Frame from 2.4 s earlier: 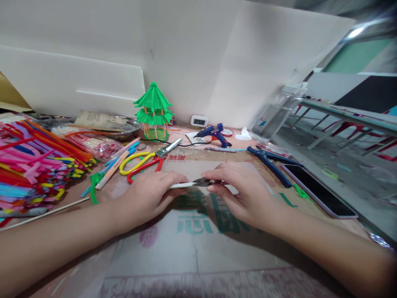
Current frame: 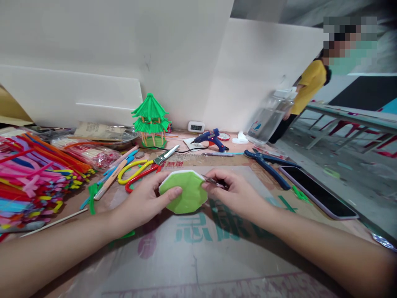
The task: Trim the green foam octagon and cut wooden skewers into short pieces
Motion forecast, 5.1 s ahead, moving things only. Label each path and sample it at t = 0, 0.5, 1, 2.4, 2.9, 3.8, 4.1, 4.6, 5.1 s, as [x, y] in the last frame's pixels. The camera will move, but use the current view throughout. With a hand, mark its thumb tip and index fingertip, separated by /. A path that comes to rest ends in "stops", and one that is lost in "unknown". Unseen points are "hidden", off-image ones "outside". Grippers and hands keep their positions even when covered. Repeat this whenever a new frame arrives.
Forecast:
green and white foam octagon: [184, 191] [189, 203] [184, 188] [183, 187] [183, 186] [183, 190] [184, 188] [183, 190] [183, 193]
small metal cutting blade: [213, 181] [225, 195] [213, 172] [201, 189] [201, 187] [200, 190] [199, 188] [197, 192] [197, 195]
left hand: [182, 187]/[183, 178] [184, 209]/[191, 203] [177, 191]/[175, 188] [163, 191]/[183, 181] [163, 193]/[184, 181] [167, 194]/[185, 184] [167, 192]/[185, 183] [170, 194]/[187, 186] [169, 195]/[186, 187]
right hand: [203, 184]/[205, 189] [210, 198]/[202, 197] [213, 178]/[201, 163] [210, 194]/[198, 182] [209, 191]/[198, 180] [207, 193]/[195, 185] [207, 193]/[195, 181] [204, 197]/[192, 188] [205, 197]/[191, 186]

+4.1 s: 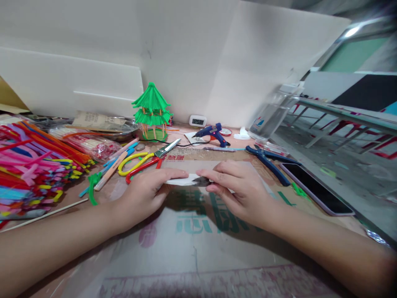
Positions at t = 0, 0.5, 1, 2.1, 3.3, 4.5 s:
small metal cutting blade: [202, 180] [199, 185] [199, 187] [199, 187] [215, 172] [203, 180]
left hand: [168, 184]/[186, 176] [171, 186]/[189, 179] [170, 188]/[188, 180] [173, 188]/[190, 182] [183, 181]/[186, 167] [178, 186]/[188, 182]
right hand: [209, 186]/[198, 174] [206, 190]/[194, 181] [207, 190]/[193, 179] [205, 194]/[194, 183] [204, 176]/[203, 175] [209, 186]/[200, 174]

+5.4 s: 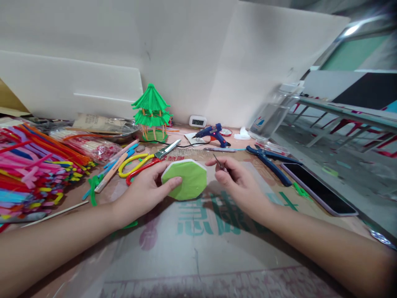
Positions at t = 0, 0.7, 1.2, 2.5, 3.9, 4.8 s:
small metal cutting blade: [220, 164] [218, 176] [209, 174] [208, 175] [204, 179] [203, 181]
left hand: [183, 178]/[182, 171] [184, 182]/[184, 175] [177, 182]/[177, 179] [178, 181]/[177, 180] [173, 184]/[180, 179] [175, 186]/[183, 181]
right hand: [213, 170]/[207, 165] [206, 178]/[205, 181] [214, 181]/[203, 167] [212, 183]/[204, 170] [209, 186]/[200, 174] [207, 188]/[199, 177]

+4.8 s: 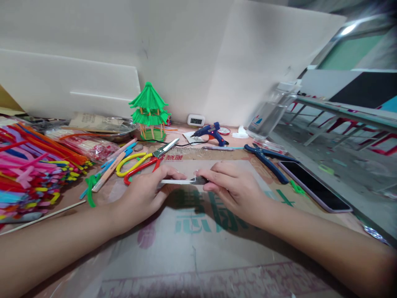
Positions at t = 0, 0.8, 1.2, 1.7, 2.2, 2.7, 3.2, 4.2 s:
green and white foam octagon: [182, 182] [183, 183] [183, 183] [183, 185] [183, 183] [183, 185] [181, 172] [185, 181]
small metal cutting blade: [201, 180] [199, 183] [200, 179] [198, 183] [200, 180] [198, 184] [218, 164] [217, 177]
left hand: [173, 184]/[181, 179] [171, 187]/[182, 182] [173, 185]/[182, 181] [174, 186]/[183, 182] [173, 185]/[182, 182] [173, 186]/[182, 182] [180, 173]/[179, 164] [182, 180]/[183, 172]
right hand: [205, 186]/[197, 175] [204, 189]/[196, 178] [205, 186]/[197, 176] [202, 191]/[193, 179] [204, 188]/[196, 176] [202, 191]/[193, 179] [206, 168]/[203, 168] [204, 176]/[203, 180]

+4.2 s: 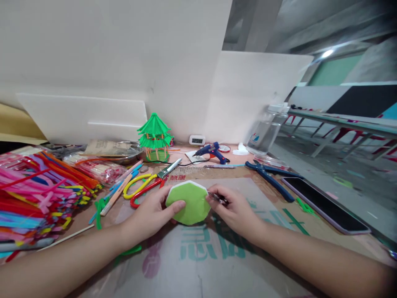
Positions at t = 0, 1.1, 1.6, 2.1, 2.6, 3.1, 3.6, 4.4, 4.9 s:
green and white foam octagon: [188, 203] [186, 196] [186, 196] [187, 195] [187, 195] [187, 194] [186, 196] stops
small metal cutting blade: [219, 198] [216, 186] [210, 183] [205, 190] [204, 191] [204, 190] [203, 193] stops
left hand: [186, 201]/[187, 194] [181, 198]/[184, 192] [179, 199]/[185, 195] stops
right hand: [206, 197]/[206, 202] [212, 191]/[206, 185] [215, 188]/[204, 177] [212, 195]/[201, 186] [210, 195]/[200, 187] [210, 195]/[200, 188] [210, 197]/[200, 189] [210, 198]/[200, 192] [209, 197]/[198, 192]

